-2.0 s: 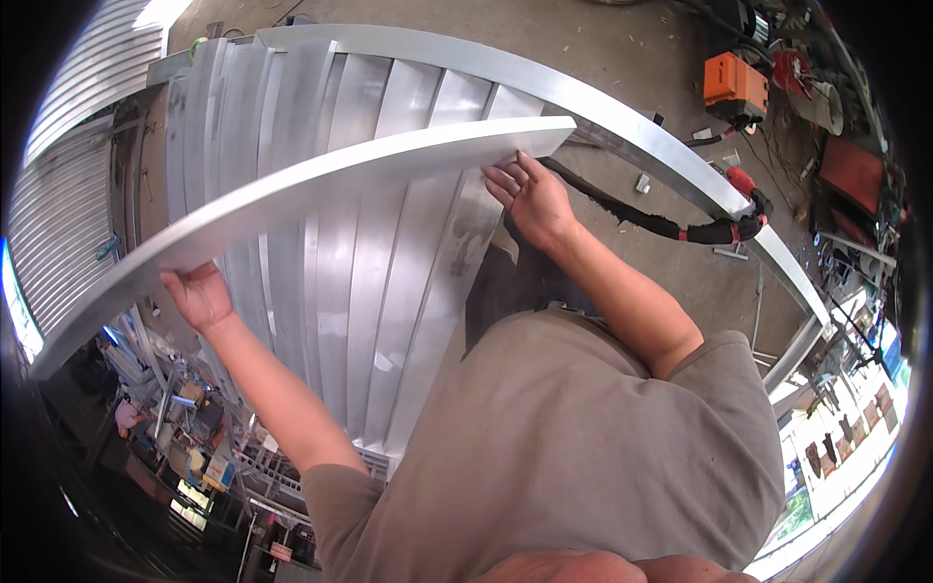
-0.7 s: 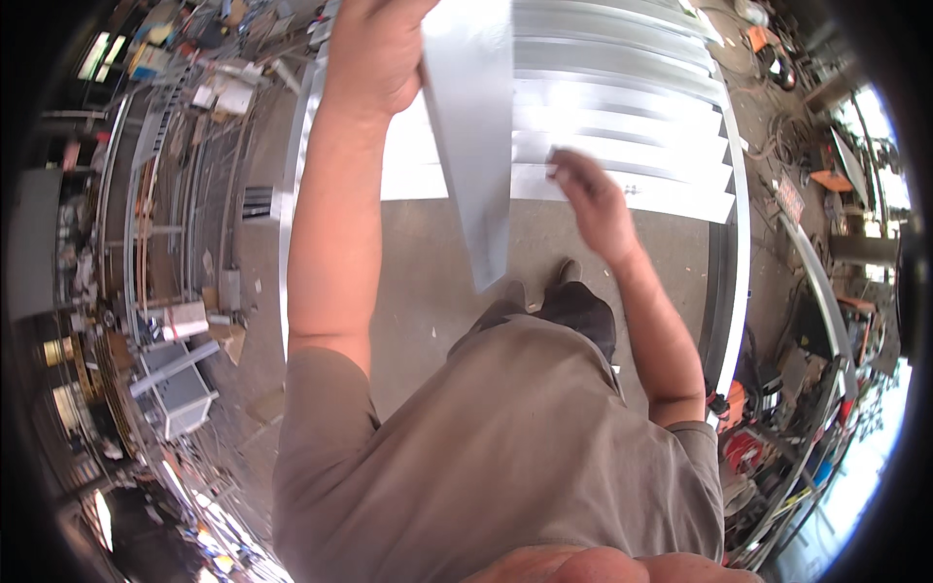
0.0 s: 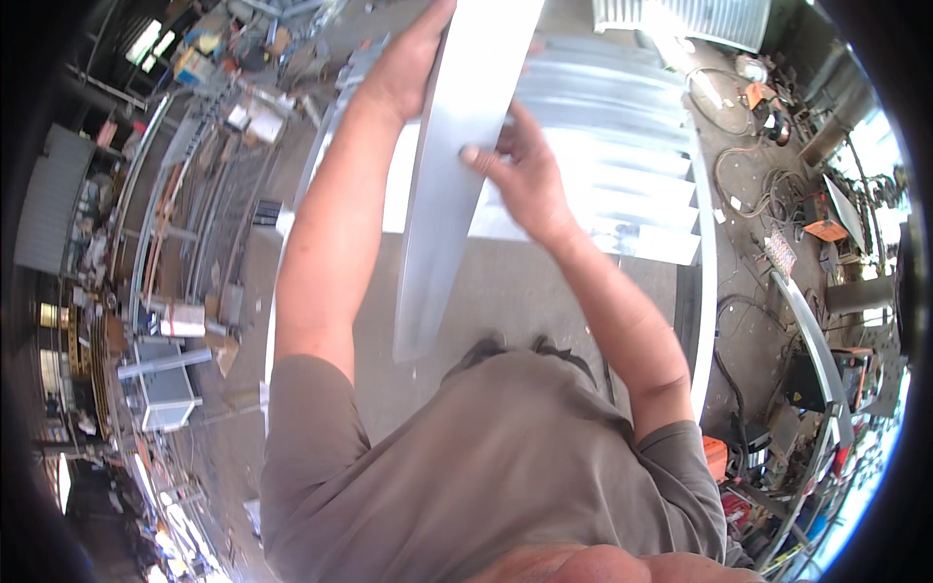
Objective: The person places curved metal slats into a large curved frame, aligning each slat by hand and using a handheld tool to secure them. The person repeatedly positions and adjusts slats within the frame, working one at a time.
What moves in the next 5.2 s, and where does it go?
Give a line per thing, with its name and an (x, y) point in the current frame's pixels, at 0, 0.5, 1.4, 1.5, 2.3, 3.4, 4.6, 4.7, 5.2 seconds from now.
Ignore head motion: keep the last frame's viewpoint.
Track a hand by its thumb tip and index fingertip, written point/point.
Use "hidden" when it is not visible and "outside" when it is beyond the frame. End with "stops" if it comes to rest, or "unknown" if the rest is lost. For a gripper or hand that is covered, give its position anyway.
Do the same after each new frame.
long silver metal slat: (475, 73) (561, 75) (501, 267) (500, 267) (506, 257) (531, 262) (531, 261) (531, 262) (526, 269)
left hand: outside/(517, 8) (583, 75)/(591, 39) (473, 261)/(502, 225) (472, 261)/(501, 226) (450, 267)/(454, 225) (436, 270)/(445, 233) (433, 267)/(442, 233) (431, 269)/(440, 235) (436, 276)/(444, 240)
right hand: (465, 150)/(500, 103) (545, 168)/(570, 123) (711, 284)/(697, 277) (709, 283)/(695, 276) (680, 276)/(666, 273) (665, 285)/(658, 293) (663, 285)/(654, 284) (663, 285)/(654, 292) (664, 295)/(650, 296)

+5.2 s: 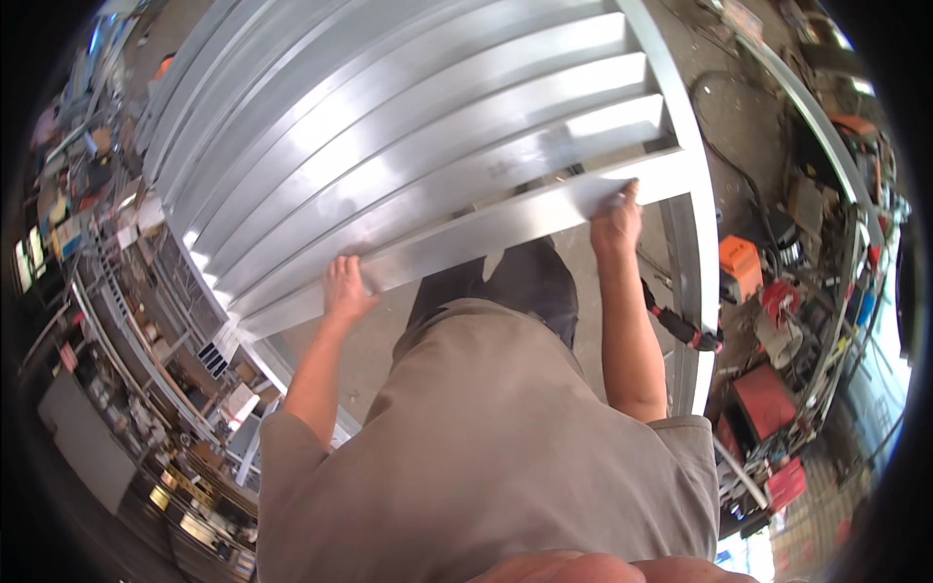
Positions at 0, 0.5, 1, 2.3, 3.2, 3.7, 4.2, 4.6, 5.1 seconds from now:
long silver metal slat: (452, 242) (436, 264) (422, 259) (452, 243) (470, 239) (457, 245) (417, 258) (416, 257) (429, 249)
right hand: (636, 182)/(617, 179) (630, 200)/(654, 191) (652, 178)/(648, 176) (639, 181)/(629, 178) (635, 185)/(630, 189) (632, 186)/(622, 194) (651, 171)/(641, 166) (657, 169)/(648, 169) (689, 158)/(674, 152)

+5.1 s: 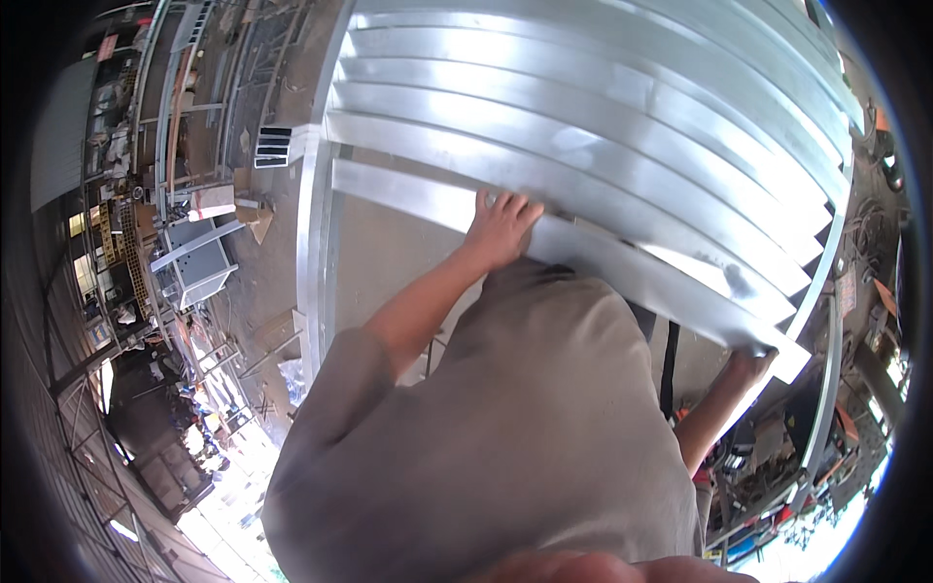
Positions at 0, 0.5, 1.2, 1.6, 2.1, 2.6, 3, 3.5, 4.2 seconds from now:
long silver metal slat: (576, 245) (559, 244) (596, 258) (601, 256) (606, 255) (609, 253) (612, 251) (607, 256) (590, 251)
left hand: (519, 238)/(536, 206) (494, 236)/(520, 200) (483, 231)/(508, 194) (487, 223)/(509, 190) (495, 217)/(510, 186) (500, 226)/(515, 181) (501, 229)/(514, 183) (504, 234)/(520, 193) (500, 238)/(519, 193)
right hand: (769, 353)/(761, 340) (746, 337)/(741, 333) (739, 337)/(732, 325) (742, 333)/(734, 318) (744, 331)/(733, 315) (745, 331)/(735, 314) (745, 332)/(735, 314) (746, 332)/(736, 314) (730, 390)/(725, 387)

